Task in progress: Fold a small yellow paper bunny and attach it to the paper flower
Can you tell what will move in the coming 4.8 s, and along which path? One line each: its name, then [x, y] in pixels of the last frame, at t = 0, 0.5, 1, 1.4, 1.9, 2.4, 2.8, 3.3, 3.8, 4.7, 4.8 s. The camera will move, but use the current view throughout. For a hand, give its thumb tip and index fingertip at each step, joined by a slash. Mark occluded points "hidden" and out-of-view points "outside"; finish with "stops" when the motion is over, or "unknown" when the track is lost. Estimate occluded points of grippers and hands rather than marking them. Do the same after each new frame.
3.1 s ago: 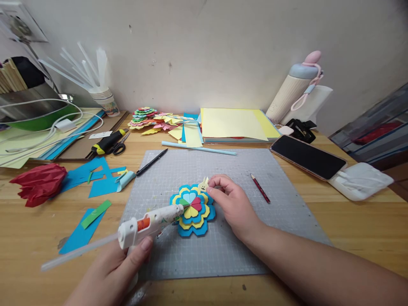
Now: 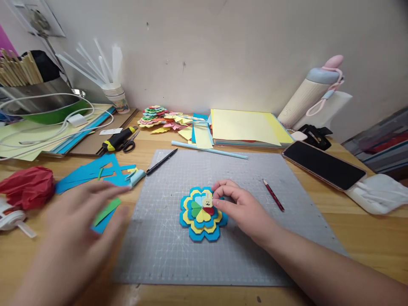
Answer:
small yellow paper bunny: [208, 201] [204, 205] [203, 205] [196, 204] [197, 206] [196, 208] stops
left hand: [122, 211]/[127, 194] [196, 211]/[198, 204] [195, 209]/[198, 205] [186, 209]/[190, 202] [187, 210]/[190, 206] [188, 213]/[190, 209] [189, 215]/[191, 211] [188, 212]/[191, 212] [190, 213]/[199, 208] [188, 215]/[196, 215] [187, 214]/[196, 215]
right hand: [213, 200]/[215, 207] [208, 203]/[210, 210] [210, 200]/[210, 204] [209, 222]/[209, 198] [205, 228]/[202, 193] [209, 222]/[203, 189] [212, 213]/[202, 214] [215, 216]/[200, 210] [207, 212]/[202, 209] [204, 212]/[200, 211] [205, 213]/[198, 213]

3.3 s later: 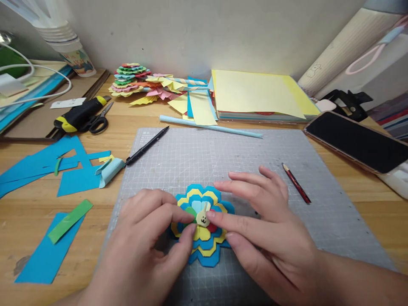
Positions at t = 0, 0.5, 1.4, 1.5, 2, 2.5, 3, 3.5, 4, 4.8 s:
left hand: [187, 222]/[192, 223] [190, 224]/[203, 217] [187, 226]/[200, 227] [186, 225]/[199, 228] [188, 228]/[198, 231] [191, 228]/[198, 225] [190, 228]/[196, 229] [199, 236]/[194, 204] [202, 244]/[195, 201] [202, 243]/[195, 203]
right hand: [230, 230]/[206, 221] [216, 221]/[208, 217] [211, 220]/[205, 219] [212, 222]/[203, 224] [210, 230]/[199, 227] [211, 231]/[200, 228] [219, 235]/[201, 224] [213, 235]/[199, 232] [224, 228]/[205, 223] [213, 220]/[195, 225]

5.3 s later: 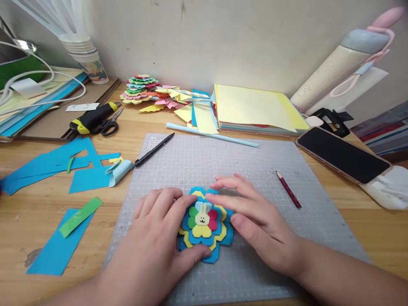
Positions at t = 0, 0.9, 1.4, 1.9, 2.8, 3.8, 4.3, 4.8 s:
blue and yellow layered paper flower: [203, 224] [210, 222] [213, 222] [212, 229] [211, 232] [213, 241] stops
small yellow paper bunny: [202, 218] [204, 223] [211, 225] [211, 229] [209, 235] [207, 252] stops
left hand: [202, 239]/[200, 201] [206, 243]/[199, 194] [217, 251]/[203, 196] [194, 224]/[207, 218] [195, 226]/[202, 224] [189, 235]/[200, 241] [189, 238]/[196, 244] [193, 236]/[205, 240]
right hand: [229, 216]/[206, 203] [236, 213]/[217, 182] [209, 230]/[212, 183] [203, 245]/[209, 187] [202, 250]/[206, 191] [202, 262]/[205, 197] [203, 264]/[204, 199] [201, 261]/[205, 201]

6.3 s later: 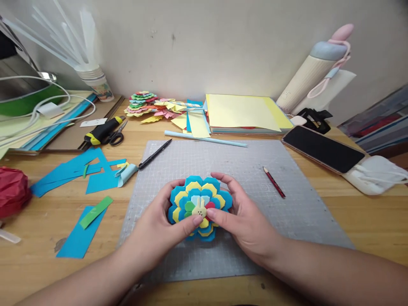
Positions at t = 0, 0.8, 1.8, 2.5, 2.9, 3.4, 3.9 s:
blue and yellow layered paper flower: [200, 208] [198, 214] [168, 232] [183, 204] [177, 195] [179, 201] [182, 205]
small yellow paper bunny: [200, 211] [195, 212] [150, 228] [182, 201] [178, 195] [179, 201] [182, 205]
black-handled scissors: [118, 135] [118, 135] [114, 139] [236, 118] [246, 162] [243, 219] [232, 222]
left hand: [203, 210]/[188, 183] [212, 212]/[207, 205] [158, 239]/[189, 210] [192, 203]/[196, 195] [189, 199]/[185, 188] [187, 204]/[189, 196] [191, 208]/[190, 204]
right hand: [206, 209]/[212, 177] [258, 165]/[260, 154] [108, 152]/[109, 145] [247, 109]/[246, 127] [256, 181]/[260, 182] [233, 242]/[243, 227] [229, 242]/[241, 233]

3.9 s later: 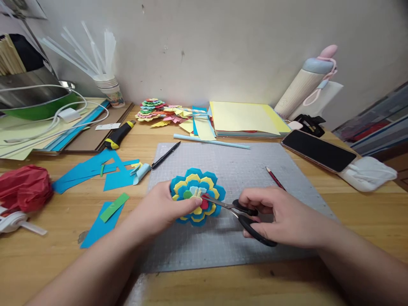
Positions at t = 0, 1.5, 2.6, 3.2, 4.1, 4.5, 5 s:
blue and yellow layered paper flower: [197, 197] [197, 201] [199, 202] [202, 209] stops
small yellow paper bunny: [197, 197] [197, 200] [199, 201] [202, 209] stops
left hand: [207, 198]/[203, 197] [208, 202]/[204, 201] [209, 204]/[206, 202] [213, 214]/[211, 209] [212, 209]/[206, 208] [210, 206]/[206, 205] [212, 210]/[209, 208]
right hand: [241, 230]/[251, 222] [242, 227]/[250, 220] [241, 224]/[252, 218] [253, 224]/[258, 216] [255, 222]/[259, 217] [259, 221]/[262, 216] [251, 227]/[260, 219]

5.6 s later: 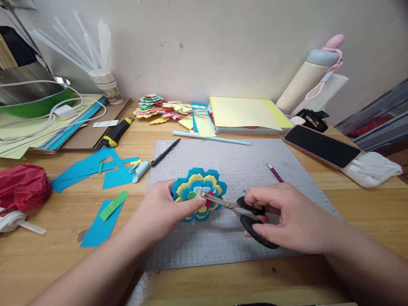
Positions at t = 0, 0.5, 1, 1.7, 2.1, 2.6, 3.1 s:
blue and yellow layered paper flower: [198, 196] [198, 190] [201, 202] [202, 205] [202, 204] [201, 210] [200, 213]
small yellow paper bunny: [200, 196] [199, 193] [200, 203] stops
left hand: [210, 199]/[205, 193] [209, 193]/[204, 189] [212, 208]/[206, 203] [213, 211]/[209, 208] [213, 211]/[209, 208] [213, 206]/[208, 209] [210, 205]/[207, 209]
right hand: [255, 224]/[260, 218] [238, 227]/[248, 219] [244, 227]/[254, 216] [246, 228]/[255, 219] [249, 226]/[254, 222] [244, 231]/[252, 224] [241, 230]/[248, 227]

